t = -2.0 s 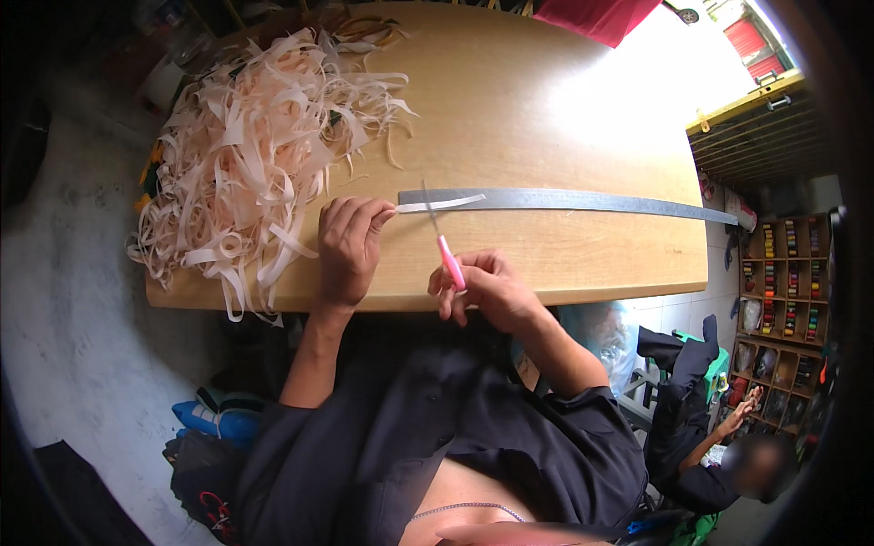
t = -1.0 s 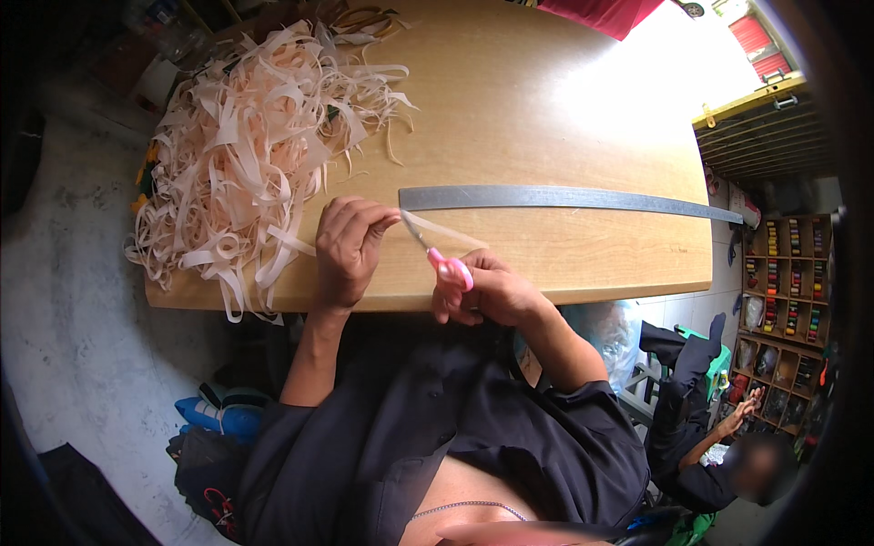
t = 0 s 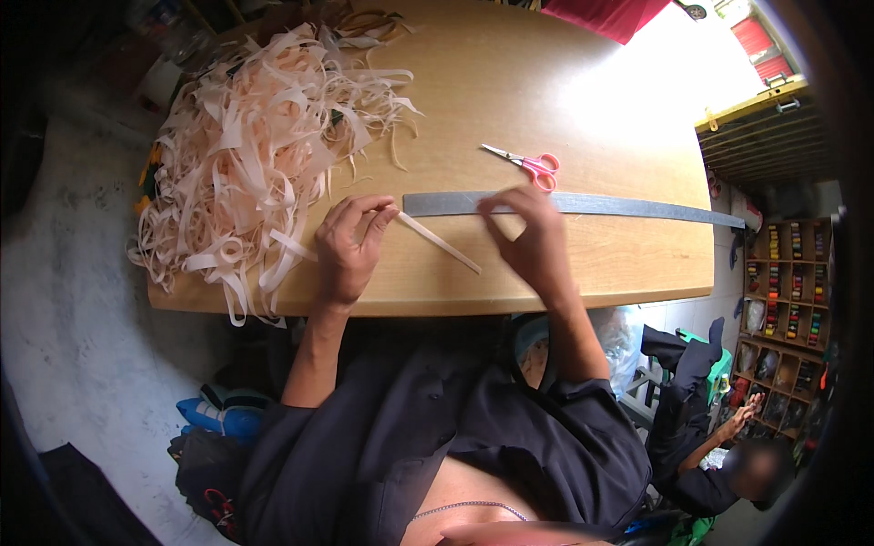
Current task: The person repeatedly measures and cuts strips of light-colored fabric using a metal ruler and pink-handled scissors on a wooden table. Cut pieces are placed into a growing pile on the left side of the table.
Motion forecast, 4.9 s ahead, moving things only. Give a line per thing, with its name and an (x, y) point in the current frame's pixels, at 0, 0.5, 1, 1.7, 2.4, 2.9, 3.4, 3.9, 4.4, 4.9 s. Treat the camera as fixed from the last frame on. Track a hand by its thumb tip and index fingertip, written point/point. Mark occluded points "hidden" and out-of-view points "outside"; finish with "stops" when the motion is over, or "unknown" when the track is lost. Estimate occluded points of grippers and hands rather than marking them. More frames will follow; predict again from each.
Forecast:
narrow pale fabric strip: (437, 240) (481, 249) hidden hidden hidden hidden hidden hidden hidden hidden
pale fabric strip with L-shaped end: hidden hidden hidden hidden hidden (458, 227) (462, 206) (452, 205) (450, 195) (436, 202)
left hand: (393, 210)/(386, 201) (390, 215)/(385, 212) (371, 243)/(380, 223) (364, 227)/(377, 218) (415, 215)/(424, 205) (453, 244)/(450, 224) (422, 228)/(414, 224) (387, 213)/(372, 218) (402, 213)/(398, 197) (483, 248)/(486, 209)
right hand: (483, 219)/(484, 207) (503, 260)/(497, 262) (598, 360)/(589, 364) (592, 377)/(594, 384) (416, 262)/(416, 247) (475, 214)/(472, 215) (489, 209)/(489, 205) (502, 204)/(505, 198) (528, 206)/(534, 193) (548, 204)/(551, 198)

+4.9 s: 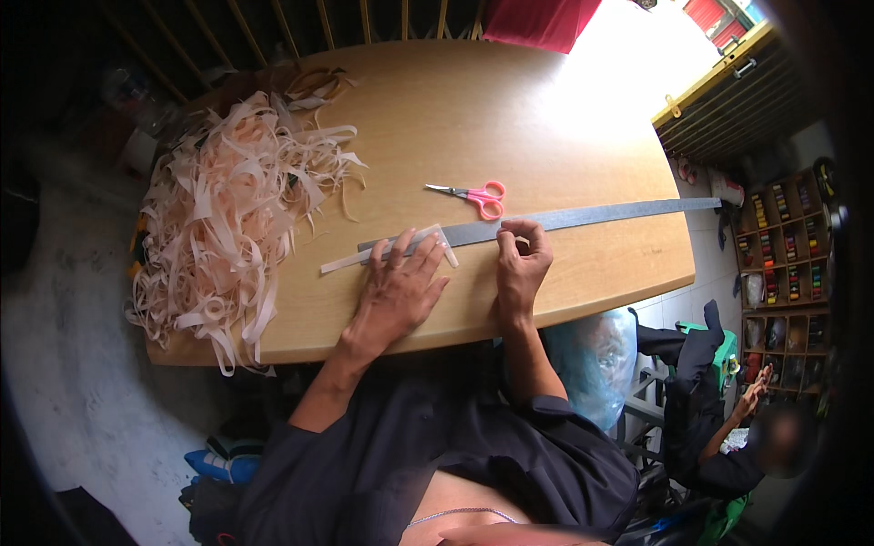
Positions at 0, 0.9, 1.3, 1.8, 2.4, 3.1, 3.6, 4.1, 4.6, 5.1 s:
pink-handled scissors: (471, 194) (471, 194) (471, 194) (471, 194) (480, 169) (378, 278) (369, 275) (368, 279) (457, 212) (475, 195)
pale fabric strip with L-shaped end: (395, 246) (393, 238) (399, 238) (401, 239) (403, 236) (408, 235) (408, 231) (407, 232) (406, 231) (400, 234)
left hand: (444, 282)/(441, 245) (444, 280)/(442, 247) (350, 262)/(347, 247) (350, 250)/(346, 245) stops
right hand: (503, 229)/(505, 224) (456, 248)/(453, 236) (454, 246)/(453, 239) (470, 234)/(468, 224) (491, 182)/(494, 172) (396, 269)/(389, 314) (397, 252)/(392, 315) (388, 269)/(385, 313) (465, 227)/(472, 231) (438, 233)/(434, 218)

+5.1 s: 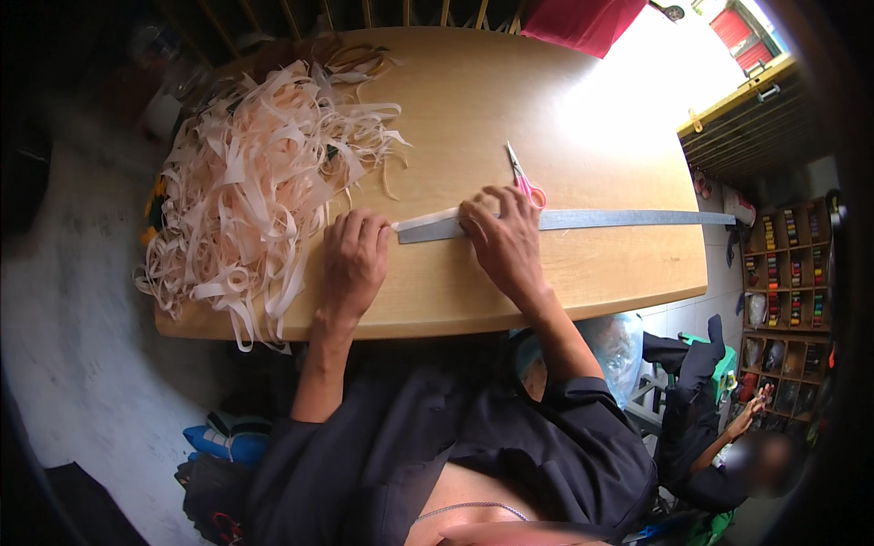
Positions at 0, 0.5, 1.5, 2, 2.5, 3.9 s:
pale fabric strip with L-shaped end: (437, 217) (650, 286) hidden hidden hidden hidden
left hand: (386, 230)/(384, 224) (384, 233)/(381, 227) (415, 254)/(414, 247) (418, 265)/(412, 243) (414, 253)/(416, 244) (303, 199)/(297, 191)
right hand: (474, 220)/(472, 205) (667, 285)/(662, 280) (653, 354)/(659, 362) (409, 268)/(416, 252) (664, 304)/(670, 294) (616, 400)/(616, 402)

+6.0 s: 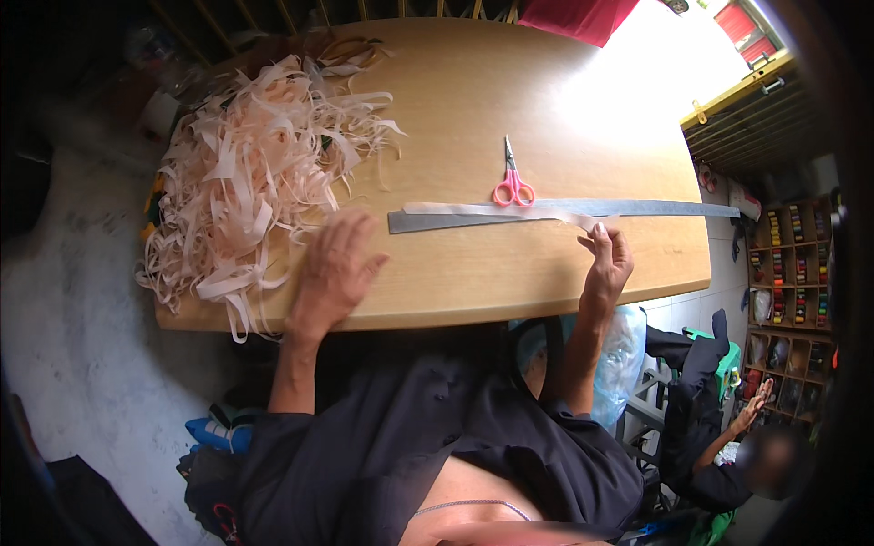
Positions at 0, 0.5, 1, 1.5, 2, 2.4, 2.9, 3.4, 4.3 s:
long pale fabric strip with flared end: (503, 210) (467, 235) (454, 269) (447, 239) (417, 217) (416, 219) (428, 214) stops
left hand: (374, 248)/(360, 219) (441, 281)/(433, 234) (458, 295)/(467, 259) (359, 246)/(351, 245) (323, 230)/(331, 218) (294, 244)/(297, 203) (458, 257)/(463, 216) stops
right hand: (600, 226)/(587, 230) (485, 295)/(478, 286) (498, 299)/(485, 289) (519, 225)/(513, 238) (474, 206)/(490, 221) (471, 208)/(489, 220) (548, 192)/(545, 204) (537, 193)/(537, 205) (495, 230)/(483, 212)

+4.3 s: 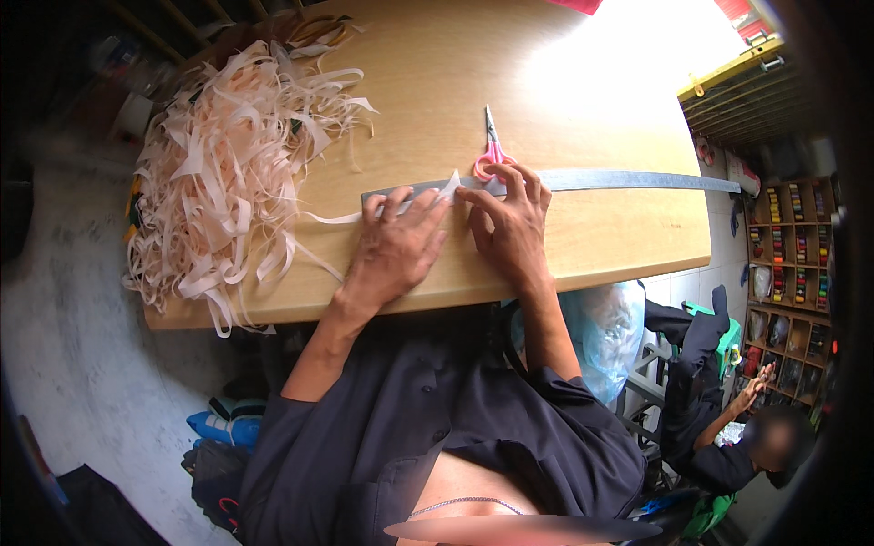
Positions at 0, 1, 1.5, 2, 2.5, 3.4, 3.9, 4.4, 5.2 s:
pink-handled scissors: (493, 147) (493, 147) (493, 147) (493, 147) (493, 147) (452, 217) (405, 261) (407, 258) (482, 182)
long pale fabric strip with flared end: (408, 205) (410, 201) (411, 202) (414, 200) (415, 200) (409, 201) (414, 203) (419, 199) (444, 173)
left hand: (442, 235)/(443, 202) (355, 215)/(352, 207) (361, 216)/(357, 207) (361, 216)/(357, 208) (362, 216)/(358, 209) (363, 215)/(356, 209) (363, 228)/(362, 217) (357, 236)/(366, 220) (341, 209)/(334, 204)
right hand: (479, 211)/(464, 194) (484, 210)/(467, 193) (482, 210)/(468, 193) (495, 200)/(488, 180) (503, 164)/(512, 165) (444, 238)/(441, 249) (418, 245)/(423, 304) (409, 254)/(425, 297) (470, 203)/(489, 210)

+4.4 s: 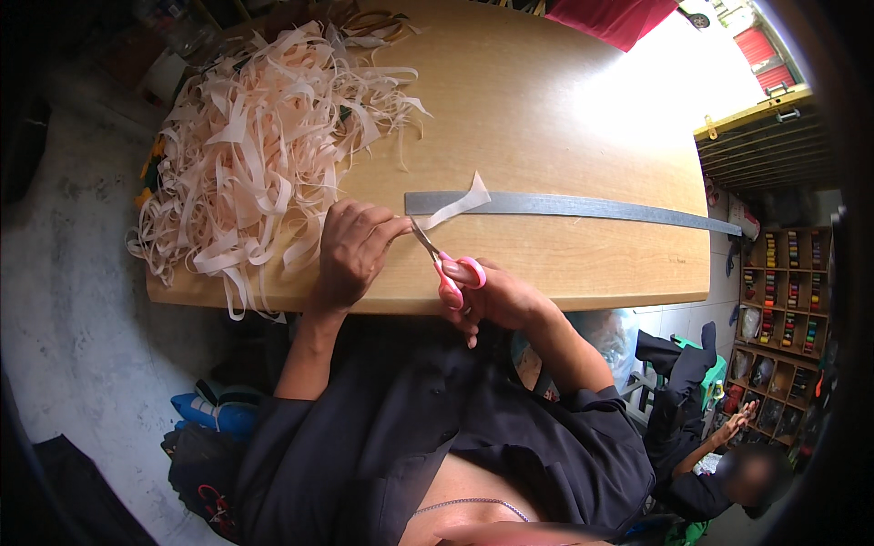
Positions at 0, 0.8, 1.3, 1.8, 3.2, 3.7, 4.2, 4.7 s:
pink-handled scissors: (442, 262) (517, 199) (495, 246) (556, 177) (546, 171) stops
long pale fabric strip with flared end: (459, 206) (486, 185) (440, 182) (440, 182) (671, 341) hidden hidden hidden
left hand: (391, 234)/(405, 219) (382, 204)/(376, 199) (386, 205)/(381, 200) (379, 197)/(375, 193) (392, 219)/(389, 207) (385, 198)/(379, 194) (395, 179)/(405, 161) (429, 206)/(432, 186)
right hand: (446, 258)/(453, 302) (504, 217)/(519, 226) (501, 273)/(511, 254) (566, 191)/(568, 190) (659, 347)/(651, 340) (558, 374)/(554, 381) (615, 375)/(616, 383) (491, 204)/(497, 194)

